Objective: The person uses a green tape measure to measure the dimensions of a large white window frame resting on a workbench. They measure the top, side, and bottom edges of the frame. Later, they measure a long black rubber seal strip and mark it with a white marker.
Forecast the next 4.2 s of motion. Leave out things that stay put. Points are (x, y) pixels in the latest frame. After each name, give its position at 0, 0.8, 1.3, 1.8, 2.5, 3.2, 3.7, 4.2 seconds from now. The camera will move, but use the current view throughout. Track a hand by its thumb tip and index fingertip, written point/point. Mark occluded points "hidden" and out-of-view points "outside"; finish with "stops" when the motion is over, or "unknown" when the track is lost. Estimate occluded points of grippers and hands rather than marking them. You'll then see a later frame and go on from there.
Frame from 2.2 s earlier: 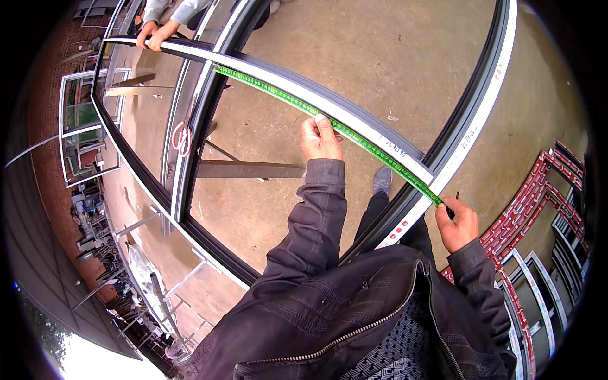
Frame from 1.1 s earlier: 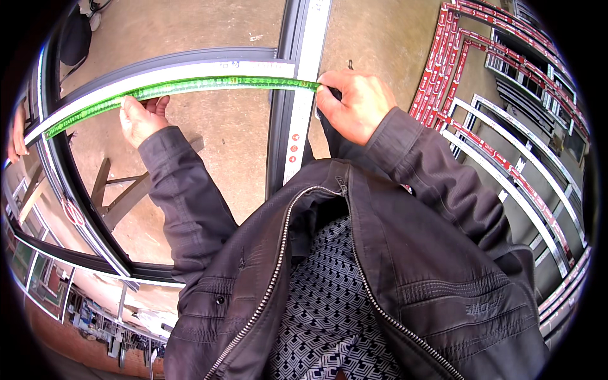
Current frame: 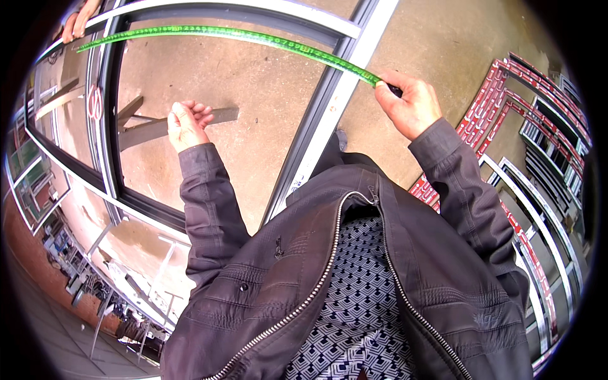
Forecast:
green tape measure: (242, 36) (216, 186) (210, 190) (199, 215) (210, 223) stops
left hand: (174, 105)/(189, 105) (206, 223)/(187, 227) (180, 212)/(164, 212) (175, 213)/(159, 210) (168, 210)/(153, 204) (166, 205)/(150, 203) stops
right hand: (380, 88)/(377, 85) (331, 211)/(332, 205) (299, 237)/(302, 238) (290, 247)/(293, 242) (279, 252)/(284, 244) stops

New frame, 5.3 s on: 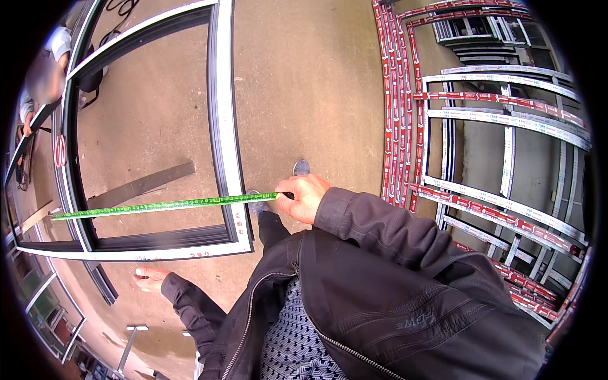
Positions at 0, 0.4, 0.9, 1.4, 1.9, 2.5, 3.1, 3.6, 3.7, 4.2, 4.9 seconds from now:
green tape measure: (176, 204) (205, 68) outside (362, 13) outside outside hidden outside outside hidden hidden
left hand: (136, 268)/(131, 275) (149, 209)/(141, 201) (274, 26)/(277, 23) outside outside unknown
right hand: (281, 198)/(280, 198) (340, 111)/(334, 115) (374, 65)/(372, 69) (379, 58)/(379, 60) outside outside unknown

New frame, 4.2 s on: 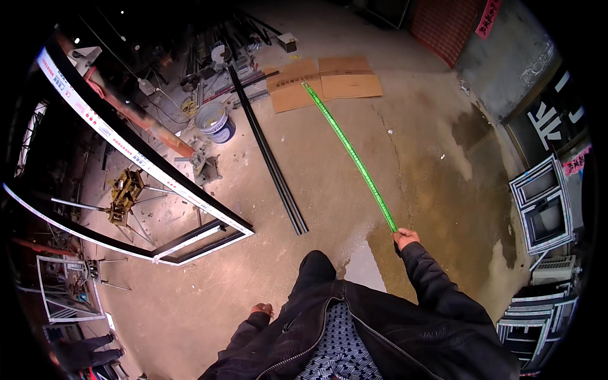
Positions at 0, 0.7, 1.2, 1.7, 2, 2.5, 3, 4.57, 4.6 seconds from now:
green tape measure: (358, 161) (369, 120) (331, 53) (317, 48) (312, 37) (290, 26) (256, 31) (249, 60) (248, 61)
left hand: (270, 304)/(271, 310) (277, 119)/(278, 124) (281, 124)/(278, 127) (264, 74)/(265, 78) (252, 49)/(253, 51) (265, 58)/(264, 62) (250, 42)/(254, 43) (248, 58)/(249, 61) (247, 58)/(248, 61)
right hand: (393, 234)/(392, 235) (391, 163)/(389, 164) (363, 71)/(364, 73) (340, 57)/(341, 59) (332, 44)/(332, 45) (312, 26)/(314, 27) (285, 22)/(287, 23) (246, 48)/(246, 49) (245, 49)/(245, 50)

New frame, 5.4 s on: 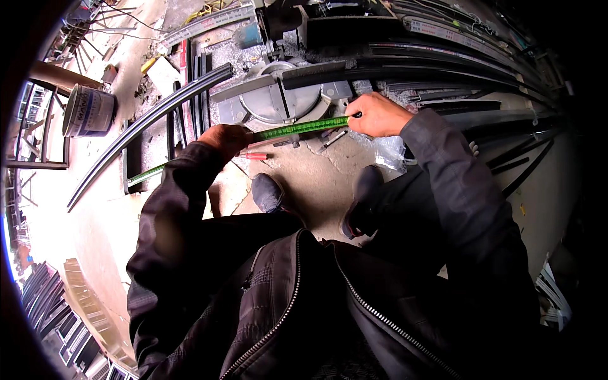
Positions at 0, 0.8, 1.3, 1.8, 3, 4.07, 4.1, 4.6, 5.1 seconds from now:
green tape measure: (258, 137) (242, 138) (245, 139) (233, 150) (223, 179) stops
long black hollow profile bar: (409, 74) (409, 74) (409, 74) (409, 74) (409, 74) (386, 74) (386, 74) (387, 72) (359, 74)
left hand: (250, 139)/(246, 144) (243, 138)/(236, 143) (233, 141)/(227, 151) (222, 151)/(217, 150) (196, 174)/(193, 176) (217, 170)/(211, 173) (218, 170)/(211, 173) (218, 171)/(212, 175) (206, 163)/(204, 168)
right hand: (355, 122)/(356, 121) (354, 142)/(353, 121) (352, 137)/(351, 121) (333, 139)/(331, 124) (329, 104)/(327, 89) (342, 87)/(339, 75) (343, 87)/(340, 75) (356, 84)/(352, 70) (332, 113)/(328, 103)

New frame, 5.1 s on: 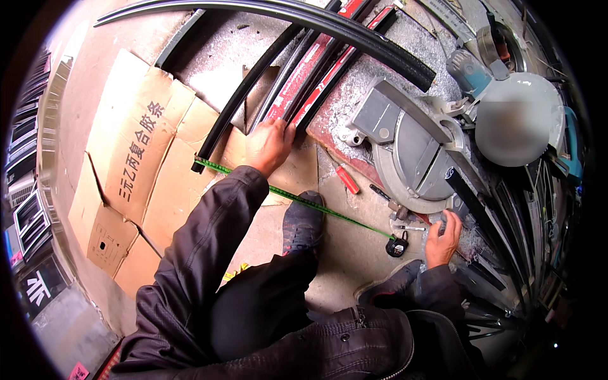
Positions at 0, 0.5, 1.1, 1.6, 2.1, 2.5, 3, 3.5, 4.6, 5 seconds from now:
longer black seal strip: (237, 97) (254, 79) (234, 96) (302, 148) (296, 169) (292, 170) (286, 163) (257, 116) (342, 198) (326, 211)
shorter glossy black seal strip: hidden hidden hidden (307, 159) (326, 174) (332, 175) (349, 178) (361, 172) (368, 187) (363, 205)
black profile with red film: (333, 74) (343, 87) stops
left hand: (290, 128)/(280, 127) (240, 114)/(227, 110) (235, 120)/(227, 132) (300, 143)/(312, 155) (288, 135)/(305, 151) (277, 126)/(306, 144) (294, 139)/(300, 150) (289, 138)/(294, 148) (282, 137)/(297, 129) (284, 128)/(296, 122)
right hand: (441, 223)/(448, 211) (398, 232)/(400, 222) (366, 232)/(369, 220) (310, 204)/(310, 202) (329, 198)/(319, 202) (340, 196)/(324, 200) (362, 197)/(341, 202) (406, 234)/(376, 227) (418, 231)/(389, 233) (399, 241)/(380, 244)

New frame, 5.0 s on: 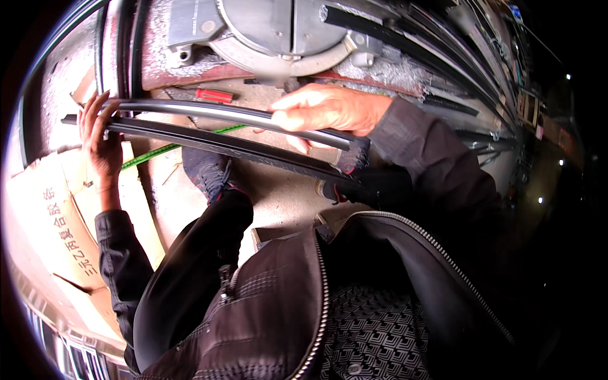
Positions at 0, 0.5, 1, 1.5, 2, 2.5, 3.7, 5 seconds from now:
longer black seal strip: (209, 142) (216, 143) (213, 139) (210, 137) (191, 124) (188, 127) (206, 99) hidden
shorter glossy black seal strip: (223, 112) (233, 119) (228, 119) (223, 119) (193, 115) (190, 118) (209, 92) hidden
left hand: (115, 112)/(117, 98) (119, 112)/(120, 94) (119, 115)/(123, 95) (117, 123)/(123, 96) (125, 119)/(128, 99) (129, 120)/(128, 96) (142, 106)/(137, 104) (183, 87)/(169, 74)
right hand: (277, 123)/(271, 138) (275, 134)/(276, 144) (274, 137)/(266, 140) (274, 134)/(271, 140) (280, 126)/(283, 136) (284, 127)/(283, 138) (358, 108)/(350, 82) unknown

